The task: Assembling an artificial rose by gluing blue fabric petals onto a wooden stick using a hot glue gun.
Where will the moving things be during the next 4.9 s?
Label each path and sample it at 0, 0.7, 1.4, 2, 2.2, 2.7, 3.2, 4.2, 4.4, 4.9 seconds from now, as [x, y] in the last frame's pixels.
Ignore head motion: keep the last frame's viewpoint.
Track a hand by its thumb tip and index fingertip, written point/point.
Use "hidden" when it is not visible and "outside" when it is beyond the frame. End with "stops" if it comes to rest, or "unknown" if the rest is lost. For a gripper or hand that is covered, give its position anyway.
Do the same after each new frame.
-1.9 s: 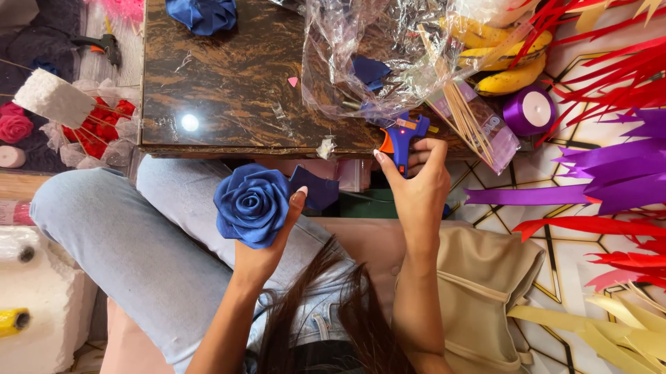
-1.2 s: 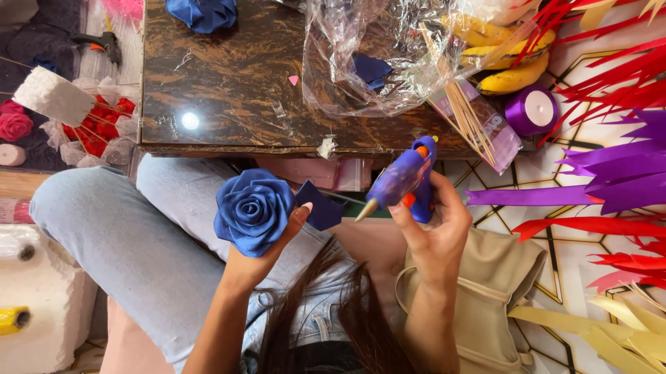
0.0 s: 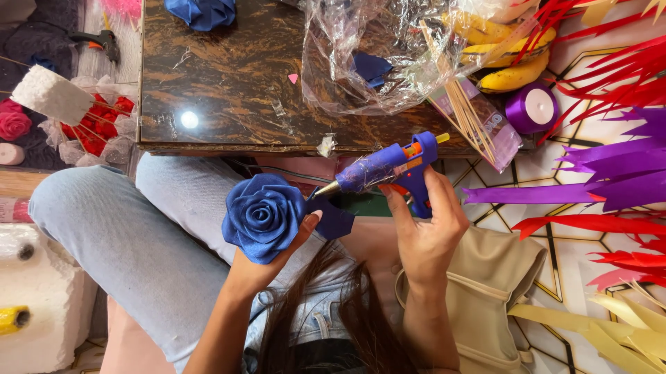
blue fabric rose on a wooden stick: [263, 217] [253, 216] [233, 212] [219, 211] [215, 211] [211, 211] [218, 212] [231, 210] [238, 217] [262, 229]
blue hot glue gun with orange trigger: [391, 167] [390, 168] [388, 173] [388, 175] [389, 175] [387, 181] [397, 166] [401, 115] [393, 112] [397, 116]
dark blue fabric petal: [331, 217] [322, 215] [306, 207] [293, 202] [290, 201] [285, 199] [293, 203] [307, 199] [317, 196] [333, 192]
left hand: [322, 214]/[297, 235] [310, 211]/[288, 224] [291, 211]/[275, 201] [293, 198]/[256, 225] [284, 204]/[258, 223] [276, 199]/[260, 218] [287, 205]/[267, 219] [292, 206]/[272, 205] [302, 209]/[282, 212] [322, 206]/[303, 207]
right hand: [380, 182]/[410, 163] [380, 183]/[407, 164] [381, 188]/[405, 169] [383, 190]/[405, 174] [383, 191]/[405, 175] [380, 197]/[402, 181] [381, 181]/[411, 165] [372, 136]/[415, 126] [372, 130]/[409, 121] [347, 218]/[324, 193]

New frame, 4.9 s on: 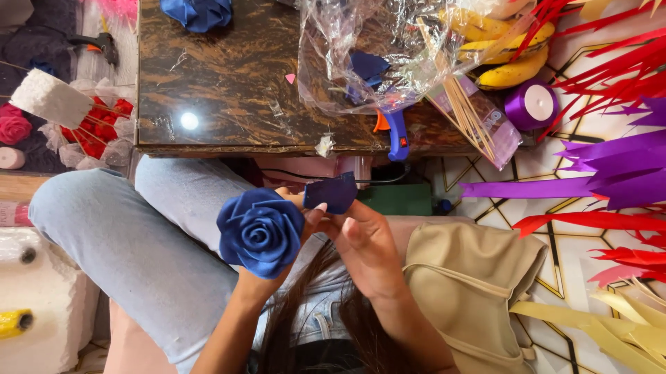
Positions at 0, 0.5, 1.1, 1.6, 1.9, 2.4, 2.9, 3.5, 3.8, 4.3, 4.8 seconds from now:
blue fabric rose on a wooden stick: [260, 232] [292, 230] [288, 227] [296, 230] [299, 230] [301, 231] [302, 231] [303, 232] [304, 231] [304, 235] [304, 238]
dark blue fabric petal: [331, 193] [361, 189] [351, 206] [340, 213] [337, 216] hidden hidden hidden hidden hidden hidden
left hand: [320, 208]/[301, 210] [334, 211]/[318, 212] [334, 210]/[317, 210] [332, 217]/[317, 215] [333, 218]/[317, 216] [336, 222]/[320, 218] [336, 225]/[322, 220] [337, 230]/[322, 225] stops
right hand: [345, 220]/[321, 195] [367, 193]/[359, 180] [363, 205]/[357, 192] [342, 222]/[334, 204] [336, 225]/[328, 206] [338, 226]/[329, 208] [347, 223]/[333, 207] [361, 211]/[334, 231] [362, 212]/[334, 230] [364, 216]/[337, 228] [363, 220]/[336, 228]

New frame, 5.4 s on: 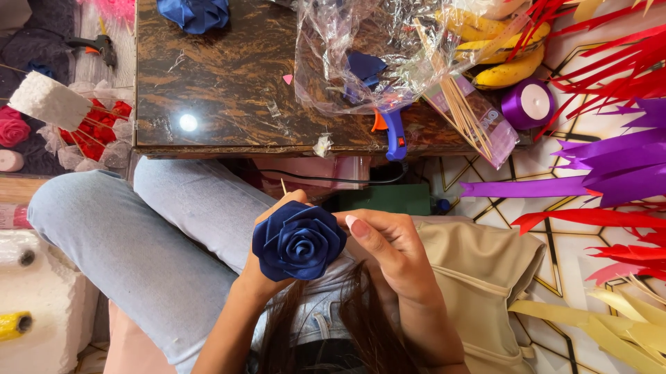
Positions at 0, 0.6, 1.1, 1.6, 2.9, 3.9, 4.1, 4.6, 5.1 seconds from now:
blue fabric rose on a wooden stick: [299, 241] [302, 238] [312, 235] [304, 229] [318, 238] [316, 230] [316, 229] [325, 262] [350, 228]
left hand: [334, 234]/[320, 223] [333, 238]/[320, 227] [330, 245]/[323, 224] [330, 237]/[319, 217] [336, 233]/[313, 204] [287, 225]/[299, 207] [285, 207]/[303, 189] [354, 271]/[350, 255] [281, 241]/[285, 229]
right hand: [352, 223]/[323, 224] [345, 219]/[317, 210] [329, 219]/[325, 220] [344, 218]/[321, 240] [335, 218]/[345, 239] [264, 241]/[261, 203] [298, 220]/[274, 195] [343, 256]/[302, 199] [327, 235]/[309, 196]

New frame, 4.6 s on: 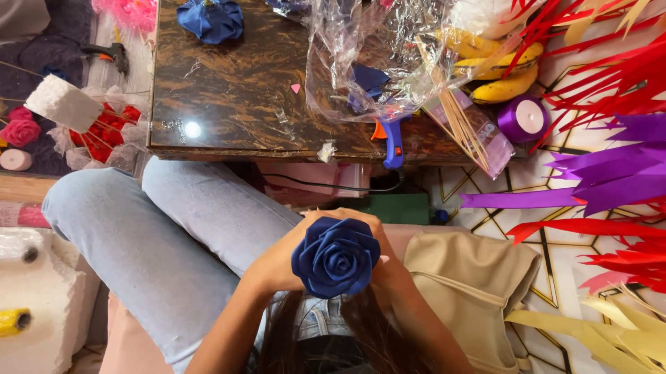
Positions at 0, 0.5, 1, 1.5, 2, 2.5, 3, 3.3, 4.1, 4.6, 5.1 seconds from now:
blue fabric rose on a wooden stick: [335, 257] [359, 227] [361, 225] [341, 211] [343, 186] [373, 178] [390, 162] [382, 164] [364, 195] [365, 161] [356, 152]
left hand: [363, 265]/[359, 252] [293, 237]/[296, 225] [126, 217]/[119, 219] [197, 229]/[186, 236] [376, 217]/[388, 203] [337, 223]/[342, 237] [257, 182]/[253, 193] [356, 215]/[353, 177] [365, 218]/[380, 200] [370, 193]/[374, 185] [358, 178]/[356, 182]
right hand: [353, 251]/[313, 197] [337, 232]/[319, 196] [332, 224]/[327, 202] [340, 231]/[341, 222] [349, 226]/[358, 236] [351, 217]/[346, 227] [358, 220]/[348, 217] [356, 228]/[348, 222] [361, 267]/[350, 276] [370, 245]/[365, 240] [367, 240]/[356, 240]

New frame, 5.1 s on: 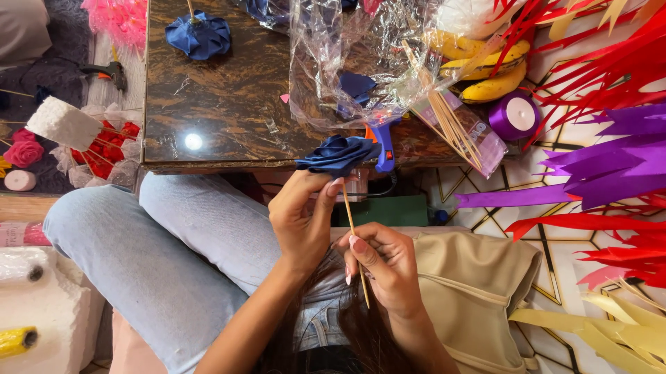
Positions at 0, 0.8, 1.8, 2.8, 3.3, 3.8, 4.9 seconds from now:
blue fabric rose on a wooden stick: [338, 158] [336, 161] [340, 159] [336, 157] [351, 148] [322, 160] [304, 173]
left hand: [340, 183]/[338, 187] [340, 189]/[344, 186] [341, 189]/[341, 187] [326, 179]/[313, 174] [265, 175]/[293, 189] [321, 195]/[327, 182] [318, 200]/[320, 190]
right hand: [354, 245]/[343, 244] [367, 246]/[370, 259] [363, 247]/[357, 252] [354, 244]/[340, 251] [357, 235]/[346, 236] [339, 237]/[337, 230] [330, 243]/[324, 245]

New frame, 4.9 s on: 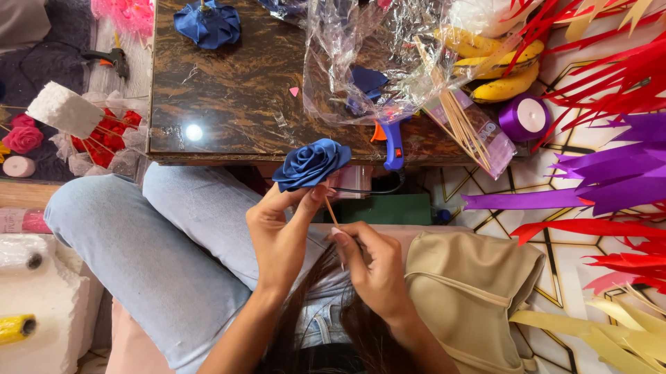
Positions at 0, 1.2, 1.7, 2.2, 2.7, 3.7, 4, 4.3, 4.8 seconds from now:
left hand: [325, 194]/[327, 184] [321, 202]/[326, 200] [320, 205]/[331, 204] [327, 205]/[328, 208] [321, 205]/[330, 194] [327, 211]/[332, 202] [321, 213]/[324, 204] [325, 210]/[331, 197] [328, 207]/[330, 190]
right hand: [336, 238]/[329, 240] [346, 256]/[351, 259] [356, 250]/[353, 270] [360, 261]/[358, 258] [364, 257]/[361, 272] [358, 251]/[353, 261] [359, 256]/[353, 265] [361, 255]/[353, 257] [355, 249]/[351, 248]

